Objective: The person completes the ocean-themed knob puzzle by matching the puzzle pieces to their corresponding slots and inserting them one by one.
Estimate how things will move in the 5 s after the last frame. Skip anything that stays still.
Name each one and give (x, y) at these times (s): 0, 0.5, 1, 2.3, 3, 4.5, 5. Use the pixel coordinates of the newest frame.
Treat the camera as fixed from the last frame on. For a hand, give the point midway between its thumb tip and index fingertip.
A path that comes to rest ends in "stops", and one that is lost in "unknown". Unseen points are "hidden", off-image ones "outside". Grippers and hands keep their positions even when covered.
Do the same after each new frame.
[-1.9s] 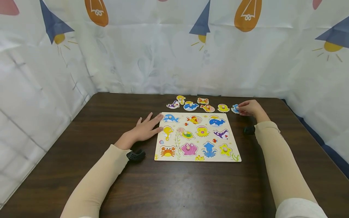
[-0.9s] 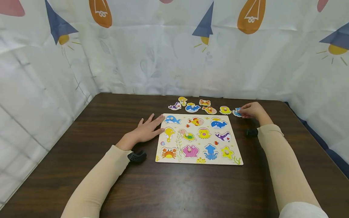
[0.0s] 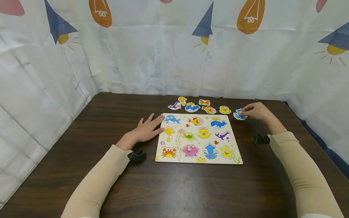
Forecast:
blue squid puzzle piece: (240, 114) (238, 116) (235, 118) (220, 135) (213, 146) (210, 152) (210, 151)
right hand: (238, 114) (235, 114) (231, 117) (217, 135) (211, 146) (207, 152) (207, 151)

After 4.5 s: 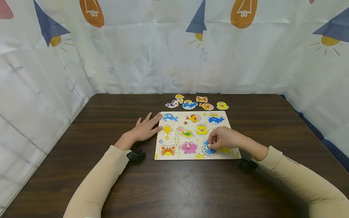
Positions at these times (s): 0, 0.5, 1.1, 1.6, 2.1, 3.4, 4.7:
right hand: (206, 148) (205, 148) (205, 148) (204, 148) (205, 148) (214, 126) (221, 101)

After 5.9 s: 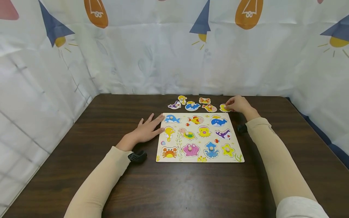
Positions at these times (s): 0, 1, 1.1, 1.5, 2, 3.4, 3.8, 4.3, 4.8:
round yellow octopus puzzle piece: (225, 108) (228, 106) (229, 106) (229, 108) (226, 114) (209, 128) (205, 131) stops
right hand: (222, 107) (226, 105) (226, 105) (226, 108) (222, 114) (204, 128) (201, 131) stops

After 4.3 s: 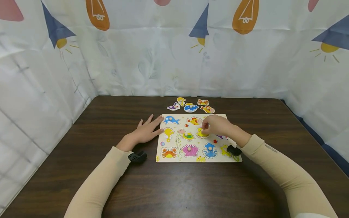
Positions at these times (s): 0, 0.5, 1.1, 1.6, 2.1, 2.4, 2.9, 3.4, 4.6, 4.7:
right hand: (198, 134) (198, 134) (198, 134) (198, 133) (198, 133) (203, 126) (209, 108) (204, 103) (202, 108) (202, 108)

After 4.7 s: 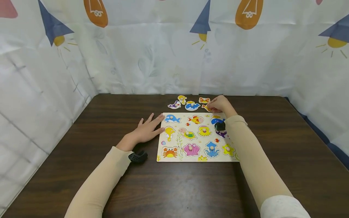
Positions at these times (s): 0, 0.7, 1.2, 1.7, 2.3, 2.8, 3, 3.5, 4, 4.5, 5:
yellow and red fish puzzle piece: (208, 108) (210, 106) (209, 109) (207, 112) (201, 116) (196, 119) stops
right hand: (203, 107) (205, 105) (203, 107) (201, 111) (196, 116) (190, 120) stops

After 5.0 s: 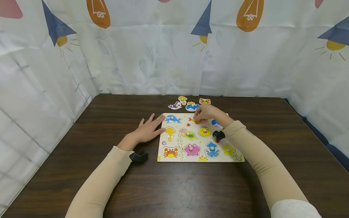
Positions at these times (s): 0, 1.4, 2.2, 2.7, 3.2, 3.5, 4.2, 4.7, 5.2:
blue whale puzzle piece with yellow spout: (192, 107) (192, 107) (192, 106) (191, 107) (191, 107) (191, 105) (195, 104) (198, 107) (206, 108)
right hand: (190, 120) (193, 105) (190, 104) (188, 105) (188, 106) (188, 104) (192, 103) (195, 107) (203, 109)

